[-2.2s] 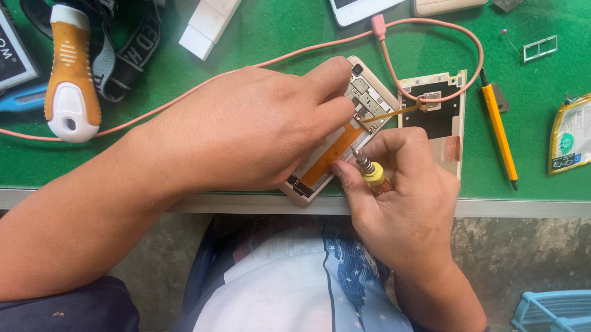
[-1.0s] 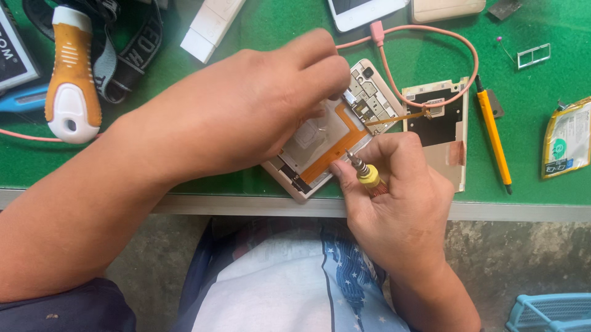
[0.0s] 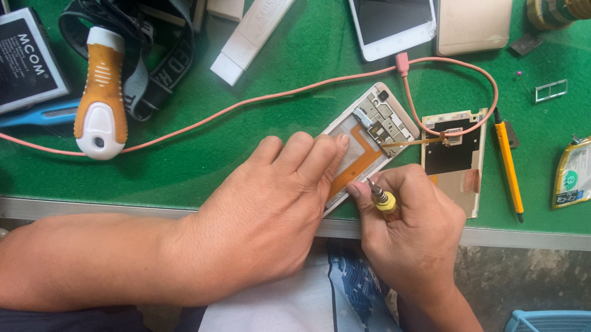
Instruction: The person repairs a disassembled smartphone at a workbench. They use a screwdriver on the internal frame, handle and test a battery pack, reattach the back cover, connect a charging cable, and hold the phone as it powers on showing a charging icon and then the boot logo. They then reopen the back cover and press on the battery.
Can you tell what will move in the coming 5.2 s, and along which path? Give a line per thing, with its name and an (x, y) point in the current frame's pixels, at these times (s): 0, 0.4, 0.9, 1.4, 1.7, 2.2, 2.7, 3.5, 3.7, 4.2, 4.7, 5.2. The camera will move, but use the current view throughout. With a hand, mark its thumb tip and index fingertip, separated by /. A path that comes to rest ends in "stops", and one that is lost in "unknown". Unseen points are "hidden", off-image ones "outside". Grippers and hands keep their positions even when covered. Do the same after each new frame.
yellow and red precision screwdriver: (385, 202) (384, 198) (384, 198) (382, 195) (382, 195) (378, 194) (379, 190) (368, 216) (366, 217) (350, 230) (370, 238) (337, 228)
opened smartphone body: (356, 150) (356, 149) (359, 150) (358, 149) (355, 147) (348, 144) (348, 140) (353, 121) (350, 115) (357, 112) (363, 116) (349, 119)
left hand: (306, 218)/(315, 158) (318, 216)/(322, 158) (315, 215)/(327, 154) (318, 215)/(333, 165) (313, 212)/(349, 141) (304, 199)/(377, 137) (295, 199)/(380, 130) (324, 110)/(319, 77) (326, 116)/(329, 72) (338, 103)/(348, 75) (347, 65)/(318, 73) (340, 53)/(341, 50)
right hand: (353, 183)/(381, 191) (351, 180)/(381, 189) (353, 178)/(382, 190) (354, 176)/(382, 188) (352, 176)/(383, 187) (350, 175)/(380, 185) (348, 169)/(380, 183) (345, 185)/(372, 192) (344, 183)/(366, 191) (325, 204)/(352, 204) (346, 232)/(362, 209) (316, 210)/(335, 201)

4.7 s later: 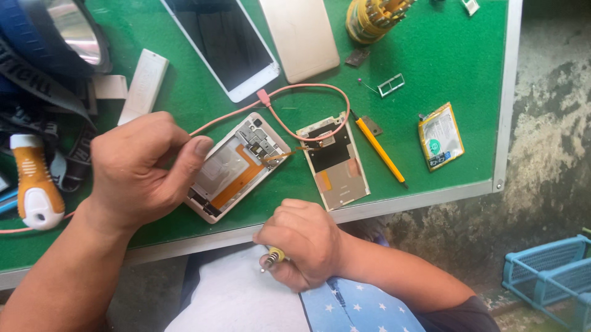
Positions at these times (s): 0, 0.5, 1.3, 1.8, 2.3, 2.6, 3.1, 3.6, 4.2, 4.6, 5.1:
yellow and red precision screwdriver: (276, 255) (255, 255) (252, 249) (252, 250) (277, 230) (249, 226) (184, 191) (235, 213) (242, 221) (240, 214) (241, 211)
silver battery with yellow edges: (440, 136) (440, 136) (440, 136) (440, 136) (440, 136) (440, 136) (445, 141) (311, 215) (293, 202) (297, 191) (297, 190)
opened smartphone body: (235, 168) (221, 175) (228, 167) (231, 170) (234, 163) stops
left hand: (206, 138)/(188, 150) (194, 134)/(193, 132) (211, 158)/(209, 141) (210, 156)/(207, 139) (268, 245)/(277, 217) (229, 221)/(242, 206) (162, 173)/(179, 174) (269, 224)/(275, 208) (274, 228)/(278, 217) (264, 217)/(275, 212) (266, 206)/(262, 207)
right hand: (260, 256)/(258, 237) (239, 246)/(243, 236) (239, 237)/(242, 226) (242, 237)/(243, 227) (271, 229)/(268, 211) (295, 242)/(327, 193) (436, 149)/(452, 142) (312, 227)/(318, 231) (302, 202)/(302, 162) (309, 192)/(313, 156) (298, 200)/(306, 160)

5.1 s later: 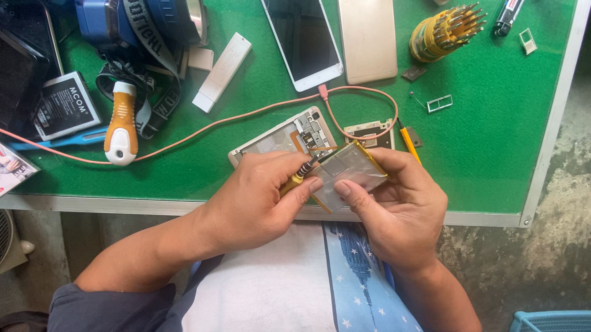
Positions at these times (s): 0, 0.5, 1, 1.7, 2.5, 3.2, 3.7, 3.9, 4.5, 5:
yellow and red precision screwdriver: (293, 183) (284, 179) (259, 169) (260, 167) (279, 178) (273, 172) (277, 177) (276, 174) (280, 177) (285, 178)
silver battery with yellow edges: (346, 176) (363, 172) (342, 186) (331, 162) (341, 172) (331, 172) (334, 175) (330, 175) (333, 176) (337, 175)
left hand: (316, 183)/(312, 184) (313, 191)/(332, 174) (289, 165)/(307, 149) (305, 173)/(294, 153) (314, 186)/(310, 167) (312, 175)/(299, 169) (314, 182)/(301, 173) (316, 180)/(300, 169) (316, 184)/(309, 170) (326, 191)/(317, 170)
right hand: (345, 187)/(361, 151) (372, 179)/(381, 158) (332, 226)/(338, 226) (360, 188)/(369, 137) (353, 181)/(354, 149) (359, 182)/(357, 147) (362, 178)/(356, 157) (359, 182)/(352, 157) (380, 167)/(363, 173) (391, 160)/(370, 171)

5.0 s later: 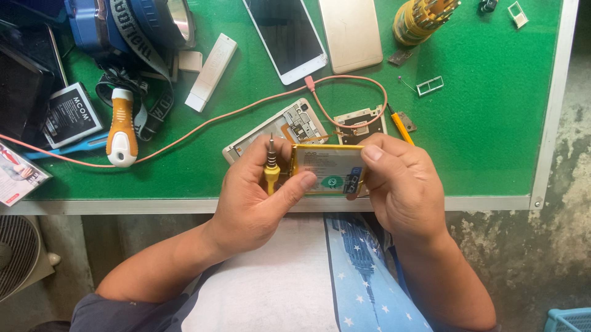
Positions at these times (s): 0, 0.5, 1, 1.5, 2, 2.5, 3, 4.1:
yellow and red precision screwdriver: (272, 173) (269, 174) (260, 167) (261, 167) (257, 164) (260, 165) (242, 161) (245, 168)
silver battery with yellow edges: (329, 171) (325, 169) (318, 158) (318, 158) (316, 159) (325, 159) (343, 146) (344, 144)
left hand: (312, 183)/(302, 163) (315, 192)/(302, 161) (307, 181)/(291, 155) (290, 169)/(291, 152) (284, 163)/(286, 154) (281, 161)/(292, 154) (264, 149)/(275, 138) (278, 161)/(279, 150)
right hand: (376, 149)/(357, 162) (369, 148)/(355, 164) (344, 172)/(343, 188) (349, 163)/(343, 180) (357, 159)/(337, 168) (358, 162)/(349, 161) (376, 153)/(365, 150) (378, 152)/(364, 150)

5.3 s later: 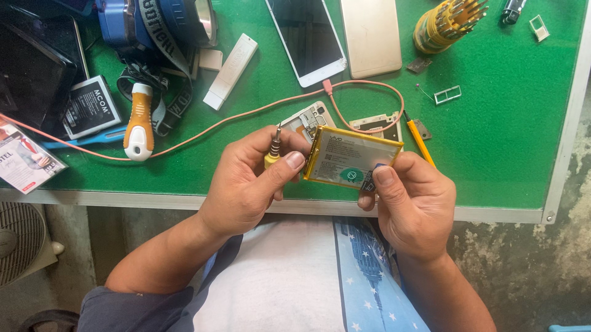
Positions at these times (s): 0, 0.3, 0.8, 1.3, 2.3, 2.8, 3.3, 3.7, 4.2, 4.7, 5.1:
yellow and red precision screwdriver: (272, 161) (275, 164) (276, 164) (275, 165) (248, 140) (253, 130) (352, 206) (545, 124) (515, 98) (490, 93) (490, 93)
silver battery with yellow edges: (353, 160) (351, 161) (348, 165) (353, 162) (493, 128) (478, 129) stops
opened smartphone body: (292, 136) (292, 136) (292, 136) (292, 136) (292, 136) (292, 136) (292, 136) (292, 136) (292, 136) (292, 136) (294, 149)
phone back cover with black patch: (377, 130) (377, 130) (377, 130) (377, 130) (377, 130) (377, 130) (377, 130) (377, 130) (377, 130) (377, 130) (373, 143)
left hand: (297, 158)/(308, 152) (302, 163)/(307, 159) (306, 167)/(300, 168) (311, 163)/(310, 160) (262, 140)/(266, 105) (268, 137)/(272, 106) (356, 220)/(361, 189) outside/(317, 285) outside/(329, 271) (291, 228)/(278, 137) (287, 190)/(267, 123)
right hand: (383, 171)/(372, 165) (382, 172)/(371, 165) (376, 176)/(367, 172) (382, 174)/(372, 168) (510, 137)/(516, 133) (511, 134)/(522, 133) (342, 227)/(350, 192) (531, 153)/(550, 140) (523, 121)/(541, 94) (451, 150)/(478, 139) (356, 200)/(409, 158)

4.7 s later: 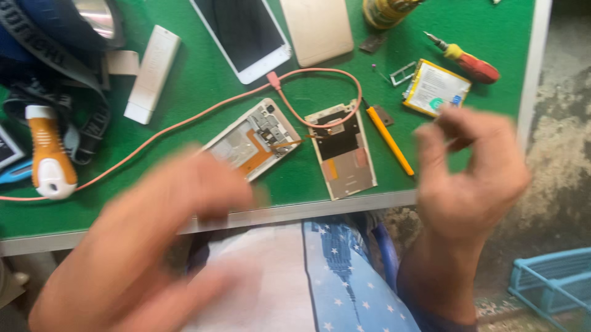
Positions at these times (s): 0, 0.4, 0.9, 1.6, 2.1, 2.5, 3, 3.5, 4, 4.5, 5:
opened smartphone body: (248, 149) (249, 151) (246, 153) (242, 154) (256, 157) (255, 157) (258, 155) (259, 158) (261, 157) (272, 158) (271, 164)
phone back cover with black patch: (342, 150) (344, 152) (341, 164) (342, 173) (333, 173) (331, 173) (330, 172) (331, 171) (336, 172) (355, 165) (350, 160)
left hand: (247, 256)/(213, 151) (249, 194)/(207, 125) (250, 195)/(205, 127) (260, 195)/(197, 122) (227, 172)/(215, 123) (223, 145)/(220, 132) (244, 123)/(223, 140) (248, 127)/(225, 143) (236, 137)/(237, 144) (231, 147)/(249, 156) (225, 158)/(260, 115)
right hand: (416, 125)/(443, 110) (326, 190)/(374, 140) (327, 192)/(372, 138) (330, 210)/(374, 139) (331, 198)/(364, 144) (360, 177)/(360, 150) (350, 178)/(359, 147) (348, 178)/(357, 147) (353, 180)/(352, 154) (381, 178)/(381, 169) (376, 182)/(350, 152)

